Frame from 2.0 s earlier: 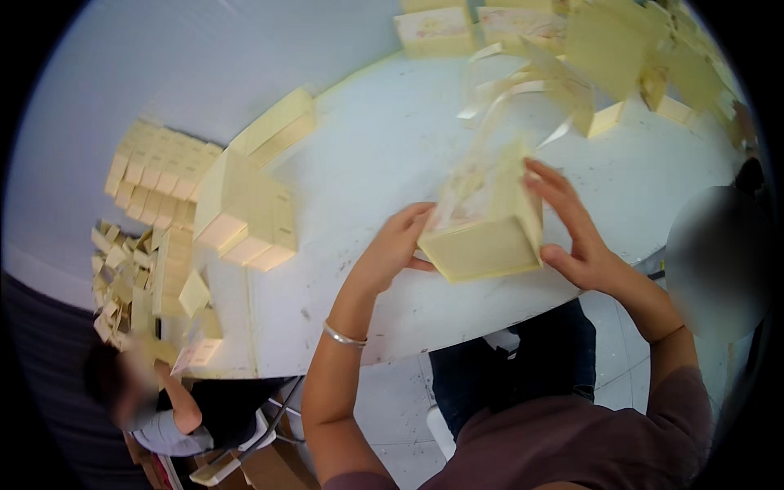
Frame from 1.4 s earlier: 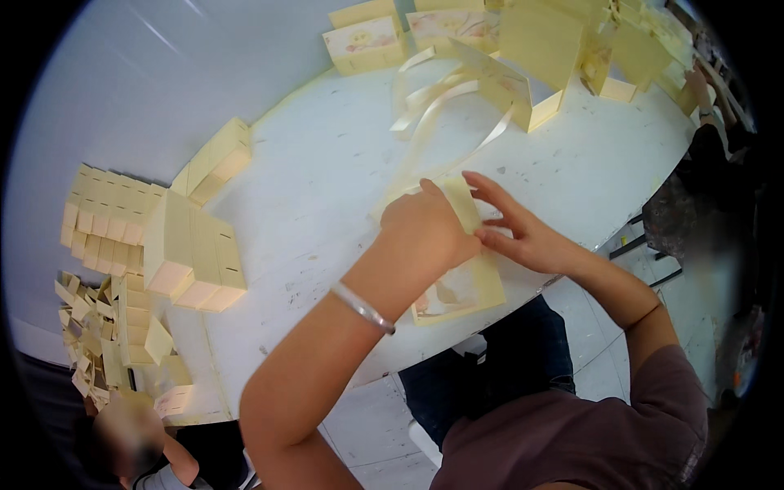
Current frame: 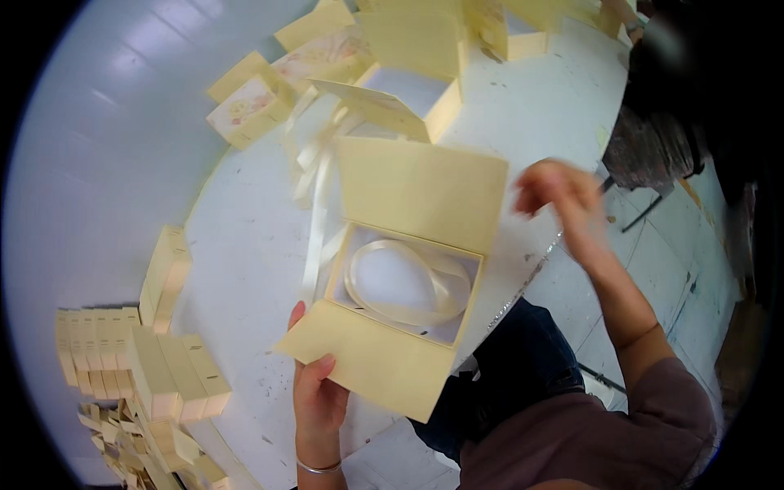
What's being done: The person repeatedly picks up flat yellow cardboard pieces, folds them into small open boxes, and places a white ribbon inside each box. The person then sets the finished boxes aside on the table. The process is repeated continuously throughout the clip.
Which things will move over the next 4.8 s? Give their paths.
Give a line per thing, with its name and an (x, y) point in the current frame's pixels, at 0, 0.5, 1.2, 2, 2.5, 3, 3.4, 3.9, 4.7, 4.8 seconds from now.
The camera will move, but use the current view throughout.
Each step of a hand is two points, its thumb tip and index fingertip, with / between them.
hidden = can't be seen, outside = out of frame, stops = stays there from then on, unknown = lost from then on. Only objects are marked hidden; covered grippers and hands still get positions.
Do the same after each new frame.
yellow cardboard gift box: (402, 284) (406, 271) (422, 272) (412, 275) (429, 285) (428, 285) (420, 287) (445, 280) (412, 268) (412, 268)
white satin ribbon: (410, 282) (391, 263) (659, 165) (511, 270) (493, 304) (497, 296) (492, 290) (473, 289) (490, 110) (477, 135)
left hand: (327, 355)/(304, 306) (323, 306)/(305, 276) (440, 353)/(415, 301) (357, 335)/(280, 280) (365, 357)/(278, 297) (367, 352)/(280, 294) (367, 347)/(284, 295) (382, 310)/(368, 288) (289, 315)/(289, 319) (275, 328)/(275, 332)
right hand: (535, 179)/(519, 202) (444, 274)/(446, 272) (718, 155)/(708, 151) (393, 259)/(402, 258) (410, 266)/(409, 270) (414, 268)/(418, 270) (408, 273)/(417, 272) (396, 287)/(384, 287) outside outside

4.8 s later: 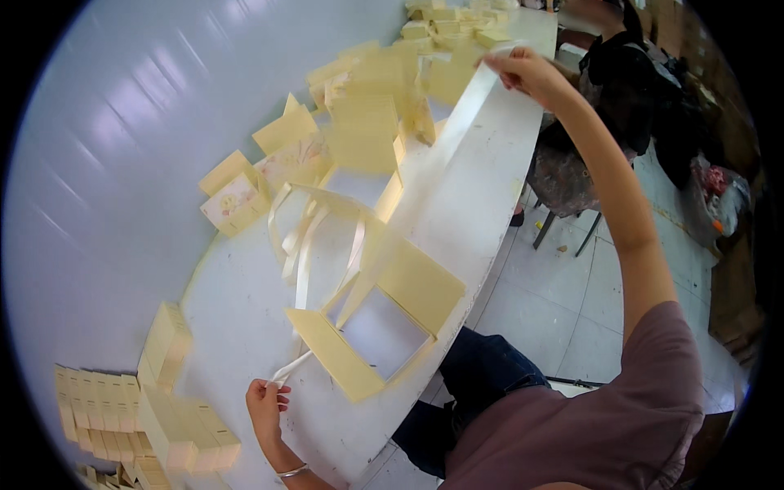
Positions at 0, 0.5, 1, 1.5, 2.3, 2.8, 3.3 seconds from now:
yellow cardboard gift box: (380, 318) (380, 318) (368, 331) (373, 330) (376, 310) (439, 228) (461, 139)
white satin ribbon: (404, 214) (345, 330) (355, 312) (362, 306) (358, 319) (398, 326) (427, 216)
left hand: (275, 383)/(276, 387) (313, 394)/(275, 381) (322, 391)/(331, 365) (391, 385)/(367, 376) (327, 425)/(300, 417) (367, 389)/(358, 388) outside
right hand: (492, 55)/(490, 67) (372, 296)/(382, 294) (406, 344)/(407, 345) (397, 362)/(392, 361) (416, 381)/(403, 361) (472, 283)/(483, 261) (455, 212)/(442, 179)

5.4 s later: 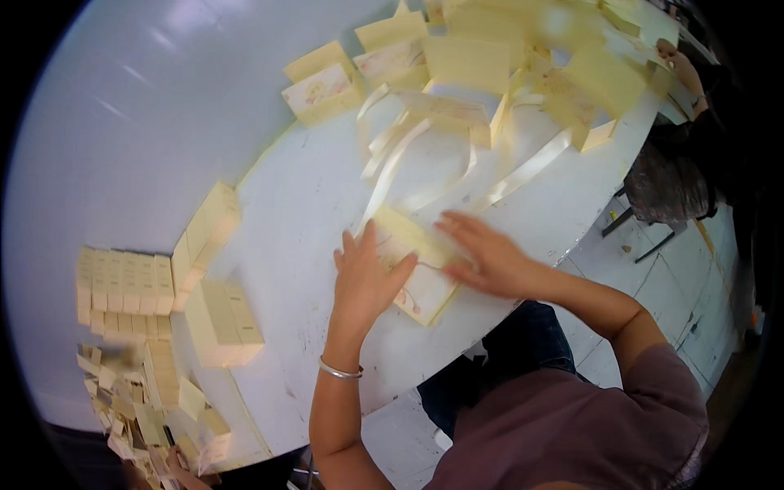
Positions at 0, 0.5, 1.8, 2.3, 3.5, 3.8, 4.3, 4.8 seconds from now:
yellow cardboard gift box: (414, 267) (391, 272) (442, 230) (450, 231) (450, 231) (450, 231) (450, 231) (448, 224)
white satin ribbon: hidden hidden (424, 230) (426, 234) (535, 311) (529, 314) (477, 331) (487, 295)
left hand: (409, 263)/(368, 227) (391, 243)/(375, 210) (373, 253)/(321, 228) (393, 277)/(369, 236) (532, 274)/(538, 273) (525, 309)/(521, 292) (477, 354)/(480, 340) (391, 277)/(361, 242)
right hand: (449, 275)/(445, 232) (420, 326)/(417, 278) (437, 271)/(441, 266) (442, 272)/(446, 262) (613, 243)/(620, 212) (558, 287)/(554, 282) (536, 307)/(530, 300) (427, 249)/(425, 249)

